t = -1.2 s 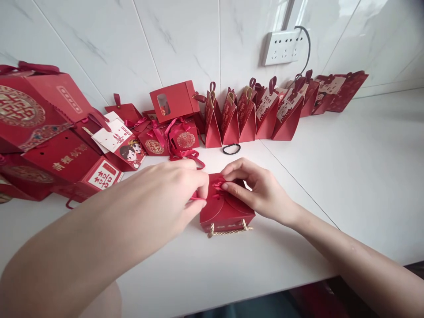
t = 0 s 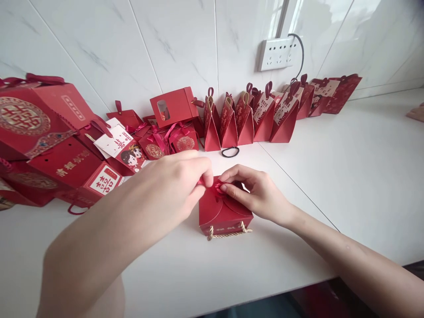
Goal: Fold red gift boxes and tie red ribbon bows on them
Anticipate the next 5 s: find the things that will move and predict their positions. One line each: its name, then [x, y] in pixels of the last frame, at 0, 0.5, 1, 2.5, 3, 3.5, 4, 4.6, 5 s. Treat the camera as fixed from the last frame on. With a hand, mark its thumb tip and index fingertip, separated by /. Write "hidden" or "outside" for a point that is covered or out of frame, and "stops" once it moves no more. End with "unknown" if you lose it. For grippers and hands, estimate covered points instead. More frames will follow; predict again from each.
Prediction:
red satin ribbon: [217, 186] [218, 184] [217, 189] [219, 195] [218, 195] [219, 196] stops
left hand: [194, 186]/[203, 194] [220, 175]/[217, 183] [216, 173]/[210, 175] [215, 190]/[222, 205] [216, 186]/[217, 208] [214, 186]/[212, 210] [212, 187]/[205, 195] [211, 195]/[206, 203] [208, 202]/[198, 210]
right hand: [221, 186]/[219, 185] [221, 190]/[216, 191] [221, 191]/[218, 200] [236, 194]/[227, 204] [224, 205]/[222, 204] [227, 201]/[226, 205] [229, 201]/[233, 205] [234, 200]/[235, 210] [241, 205]/[241, 215]

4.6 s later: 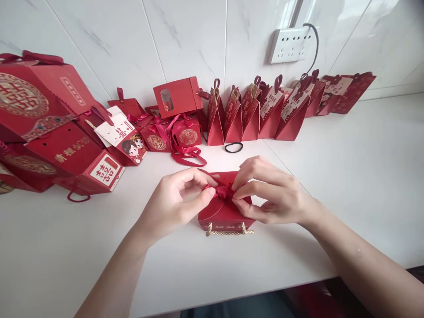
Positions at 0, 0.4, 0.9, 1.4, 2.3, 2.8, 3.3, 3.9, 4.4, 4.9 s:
red gift box with gold rope handles: [225, 207] [226, 206] [226, 204] [227, 209] [226, 202] [226, 199] [232, 201] [233, 203] [237, 208] [236, 210]
red satin ribbon: [223, 192] [222, 193] [222, 195] [221, 200] [223, 192] [223, 189] [228, 194] [229, 196] [232, 203] [232, 202]
left hand: [215, 189]/[209, 197] [211, 196]/[201, 203] [208, 196]/[197, 203] [208, 191]/[195, 200] [213, 200]/[196, 220] [212, 195]/[197, 211] [210, 207]/[187, 211] [214, 198]/[202, 222] [215, 211]/[198, 232] [206, 186]/[203, 172]
right hand: [238, 194]/[240, 205] [245, 200]/[245, 210] [254, 199]/[256, 208] [245, 181]/[270, 198] [236, 194]/[260, 196] [239, 188]/[261, 194] [248, 186]/[269, 187] [250, 196]/[268, 210] [262, 204]/[274, 221] [251, 158]/[257, 176]

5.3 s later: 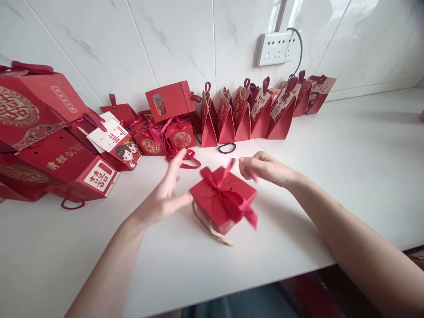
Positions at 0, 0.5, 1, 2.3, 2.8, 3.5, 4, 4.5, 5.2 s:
red gift box with gold rope handles: [223, 200] [224, 196] [209, 180] [210, 179] [211, 176] [212, 177] [211, 179] [205, 177] [201, 175]
red satin ribbon: [221, 192] [223, 183] [211, 166] [211, 168] [212, 175] [212, 175] [211, 178] [207, 176] [202, 173]
left hand: [194, 192]/[184, 150] [217, 214]/[207, 165] [187, 169]/[188, 165] [205, 196]/[195, 215] [203, 219]/[196, 232] [194, 170]/[189, 183] [207, 179]/[187, 156] [204, 176]/[188, 161] [198, 172]/[184, 158]
right hand: [235, 161]/[251, 180] [243, 145]/[249, 167] [233, 185]/[250, 188] [225, 196]/[219, 150] [227, 195]/[220, 145] [230, 194]/[218, 145] [229, 196]/[220, 144] [236, 185]/[225, 141] [197, 198]/[207, 211]

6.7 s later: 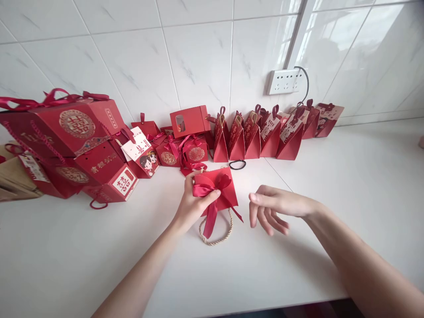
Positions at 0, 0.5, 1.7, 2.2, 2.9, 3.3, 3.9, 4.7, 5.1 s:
red gift box with gold rope handles: [215, 190] [215, 189] [224, 194] [224, 193] [224, 189] [223, 188] [221, 188] [226, 190] [225, 189]
red satin ribbon: [215, 190] [215, 188] [225, 193] [226, 192] [225, 191] [224, 188] [222, 185] [226, 188] [225, 189]
left hand: [218, 189]/[202, 175] [218, 187]/[203, 173] [230, 197]/[209, 174] [217, 189]/[212, 185] [209, 186]/[207, 197] [205, 185]/[203, 199] [202, 181]/[199, 198] [213, 190]/[208, 175] [213, 190]/[208, 194]
right hand: [246, 204]/[253, 238] [233, 208]/[235, 223] [234, 189]/[248, 202] [235, 190]/[248, 203] [240, 186]/[248, 196] [240, 182]/[245, 195] [241, 177]/[248, 191] [242, 180]/[250, 194] [241, 183]/[249, 197]

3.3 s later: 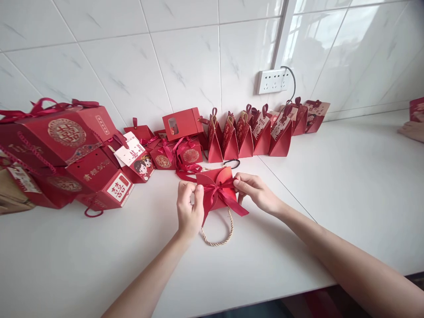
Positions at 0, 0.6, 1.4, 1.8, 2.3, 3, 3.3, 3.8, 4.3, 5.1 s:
left hand: [199, 185]/[198, 199] [196, 182]/[194, 199] [207, 190]/[202, 176] [207, 190]/[202, 195] [201, 190]/[202, 193] [204, 185]/[202, 190] [201, 184]/[198, 183] [199, 191]/[200, 193] [195, 186]/[193, 184] [202, 183]/[200, 190]
right hand: [232, 181]/[238, 193] [233, 176]/[241, 189] [233, 179]/[243, 192] [233, 182]/[241, 195] [232, 184]/[242, 196] [234, 182]/[243, 195] [233, 182]/[242, 195] [232, 181]/[243, 194] [227, 213]/[225, 162] [229, 208]/[226, 161]

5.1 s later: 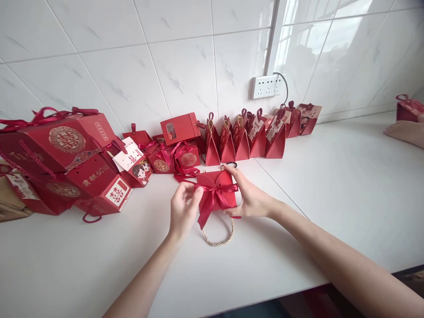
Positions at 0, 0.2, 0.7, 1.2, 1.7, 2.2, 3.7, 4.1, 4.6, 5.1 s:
left hand: [199, 186]/[197, 193] [205, 194]/[203, 196] [200, 195]/[198, 200] [199, 192]/[195, 185] [201, 198]/[203, 197] [201, 190]/[203, 197] [202, 192]/[200, 202] [198, 188]/[193, 187] [202, 189]/[191, 203] [199, 192]/[191, 207]

